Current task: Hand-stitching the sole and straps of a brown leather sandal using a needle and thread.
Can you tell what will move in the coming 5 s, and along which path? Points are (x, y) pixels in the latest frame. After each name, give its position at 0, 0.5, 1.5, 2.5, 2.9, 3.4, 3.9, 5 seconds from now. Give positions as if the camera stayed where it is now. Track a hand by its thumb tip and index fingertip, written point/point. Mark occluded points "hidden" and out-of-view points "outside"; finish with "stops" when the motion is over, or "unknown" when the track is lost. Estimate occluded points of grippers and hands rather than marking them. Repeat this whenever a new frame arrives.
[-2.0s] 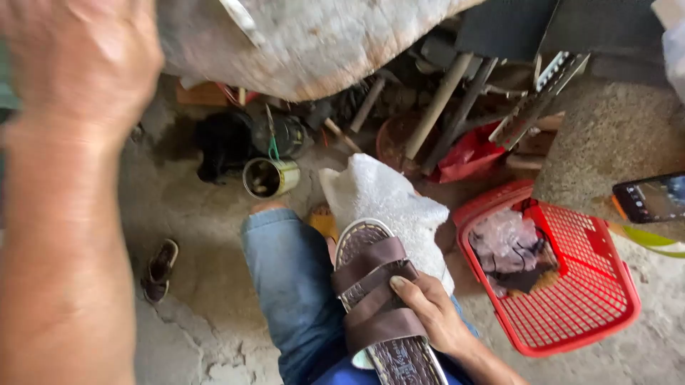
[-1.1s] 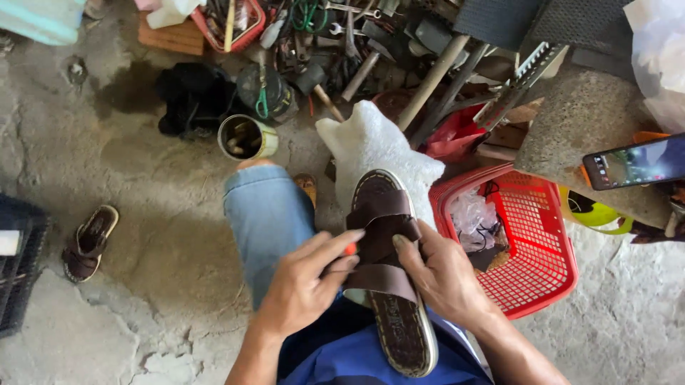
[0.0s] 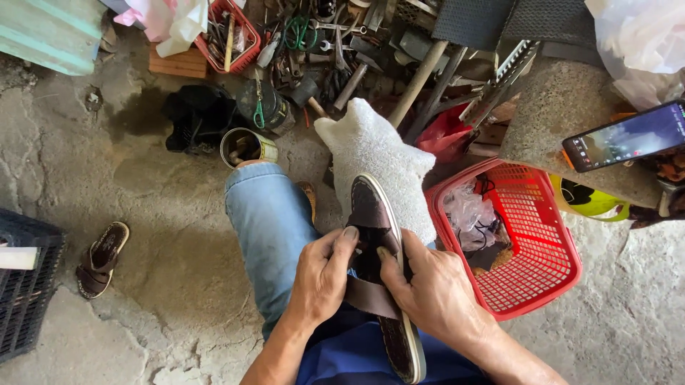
brown leather sandal: (383, 276) (382, 280) (386, 275) (412, 209) (396, 214) (357, 199) (351, 206) (354, 207)
lighter with orange tip: hidden hidden (366, 239) (381, 270) (335, 255) (339, 240) hidden (305, 266)
left hand: (353, 230)/(338, 265) (360, 229)/(347, 261) (351, 229)/(344, 265) (425, 285)/(385, 217) (361, 250)/(354, 229) (357, 239)/(354, 229) (377, 231)/(369, 263) (337, 257)/(322, 243)
right hand: (386, 257)/(400, 258) (388, 263)/(402, 263) (400, 250)/(407, 263) (414, 243)/(431, 199) (434, 228)/(432, 214) (413, 223)/(404, 220) (410, 254)/(404, 250) (424, 239)/(416, 241)

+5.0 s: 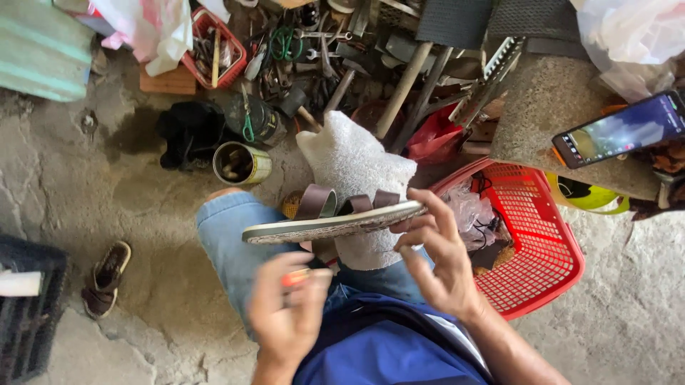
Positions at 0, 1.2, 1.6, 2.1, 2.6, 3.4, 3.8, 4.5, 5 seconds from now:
brown leather sandal: (334, 220) (358, 211) (355, 207) (358, 218) (363, 255) (409, 204) (414, 206) (416, 210) (389, 253)
lighter with orange tip: (293, 280) (288, 223) outside outside hidden hidden hidden hidden hidden
wooden-handled stitching awl: hidden hidden (134, 22) (208, 200) (248, 220) (312, 252) (353, 216) (352, 208) (343, 219)
left hand: (320, 272)/(305, 258) (285, 238)/(295, 211) outside (231, 177)/(219, 170) (283, 215)/(277, 192) (311, 243)/(312, 216) (345, 241)/(351, 217) (344, 239)/(350, 213) (327, 248)/(341, 219)
right hand: (405, 249)/(398, 251) (373, 240)/(362, 230) (371, 235)/(357, 229) (388, 242)/(369, 243) (432, 251)/(386, 247) (422, 208)/(415, 228) (423, 211)/(418, 207) (422, 217)/(420, 205) (382, 267)/(389, 221)

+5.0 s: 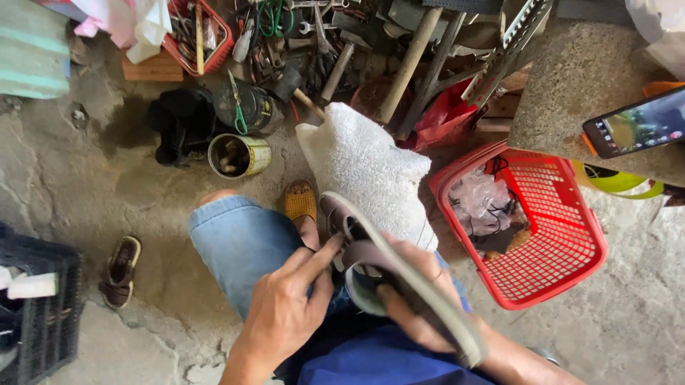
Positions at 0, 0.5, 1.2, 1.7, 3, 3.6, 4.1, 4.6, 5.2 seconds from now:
brown leather sandal: (394, 276) (349, 284) (351, 277) (318, 286) (318, 270) (320, 284) (309, 287) stops
wooden-handled stitching awl: (342, 237) hidden hidden hidden hidden hidden (143, 384) hidden hidden
thin dark thread: hidden (405, 253) (405, 253) (405, 253) (405, 253) hidden hidden (296, 213) (375, 207)
left hand: (326, 271)/(340, 237) (312, 260)/(326, 236) (313, 257)/(330, 232) (282, 265)/(297, 253) (291, 240)/(299, 239) (285, 254)/(295, 242) (364, 332)/(371, 321) (123, 370)/(130, 346) (238, 329)/(252, 309)
right hand: (387, 290)/(393, 239) (369, 315)/(363, 258) (368, 299)/(361, 247) (331, 310)/(316, 266) (334, 278)/(317, 246) (343, 310)/(324, 270) outside unknown

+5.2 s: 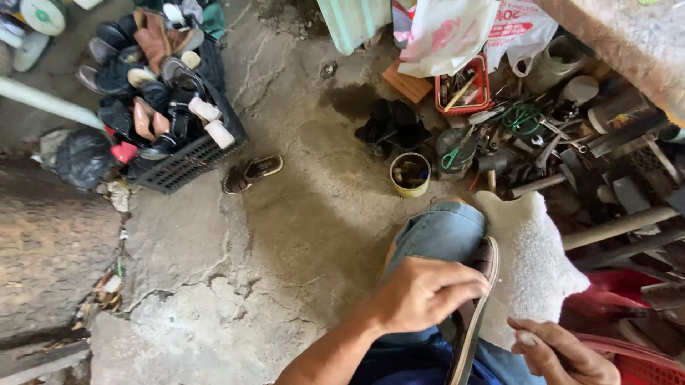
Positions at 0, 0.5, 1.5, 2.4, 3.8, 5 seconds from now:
brown leather sandal: (473, 310) (477, 323) (454, 320) (454, 326) (462, 329) (488, 323)
thin dark thread: (503, 305) hidden hidden (511, 324) hidden (442, 266)
left hand: (481, 292)/(491, 289) (501, 274)/(510, 263) (463, 280)/(461, 281) (474, 285)/(446, 278) (484, 289)/(458, 282) (452, 269)/(456, 272)
right hand: (522, 340)/(515, 323) outside (512, 307)/(512, 281) (509, 313)/(493, 268) (528, 313)/(493, 265) outside/(524, 339)

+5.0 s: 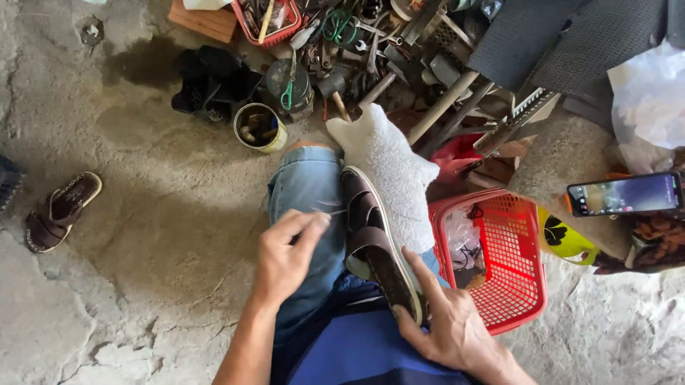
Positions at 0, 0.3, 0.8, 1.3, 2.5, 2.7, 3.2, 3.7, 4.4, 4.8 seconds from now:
brown leather sandal: (380, 244) (367, 248) (367, 245) (368, 247) (376, 242) (399, 235) (404, 229) (401, 229) (407, 237) (428, 232)
wooden-handled stitching awl: (324, 216) (297, 218) (109, 344) hidden (225, 272) (218, 269) (308, 241) (340, 236) (392, 217) (405, 209)
thin dark thread: (330, 205) (295, 194) hidden hidden hidden hidden hidden hidden hidden hidden
left hand: (325, 222)/(331, 221) (308, 221)/(314, 238) (72, 320)/(81, 343) unknown
right hand: (396, 312)/(407, 248) (378, 314)/(385, 264) (378, 329)/(404, 240) (474, 262)/(478, 273) (390, 314)/(399, 248) (444, 278)/(437, 235) (445, 261)/(451, 228) (448, 259)/(432, 233) (456, 268)/(439, 238) (480, 248)/(462, 221)

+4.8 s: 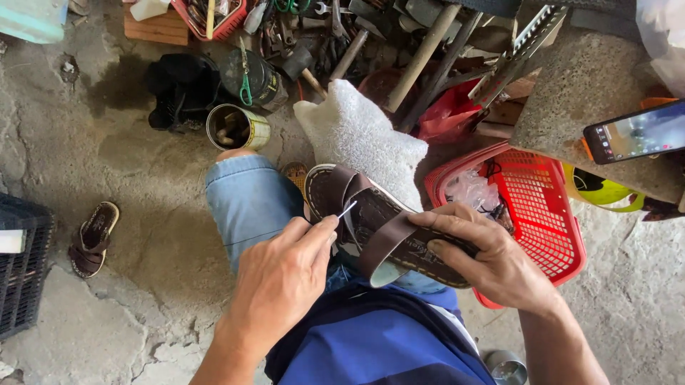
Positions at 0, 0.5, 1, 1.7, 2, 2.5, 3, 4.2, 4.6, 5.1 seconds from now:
brown leather sandal: (387, 227) (386, 224) (393, 230) (318, 266) (310, 256) (308, 248) (309, 250) (323, 263) (335, 264) (336, 259)
thin dark thread: hidden hidden hidden (383, 228) (383, 228) (383, 228) (383, 228) (383, 228) (355, 230) hidden
left hand: (329, 241)/(336, 220) (336, 238)/(342, 215) (329, 235)/(338, 214) (274, 249)/(294, 219) (279, 230)/(296, 212) (286, 222)/(303, 202) (275, 232)/(305, 197) (283, 237)/(279, 242) (299, 243)/(289, 251) (301, 230)/(292, 235)
right hand: (434, 245)/(411, 216) (440, 236)/(415, 210) (443, 306)/(444, 208) (318, 309)/(322, 232) (324, 315)/(318, 223) (320, 282)/(317, 218) (325, 266)/(318, 215) (364, 200)/(363, 193) (349, 257)/(347, 259) (335, 234)/(322, 219)

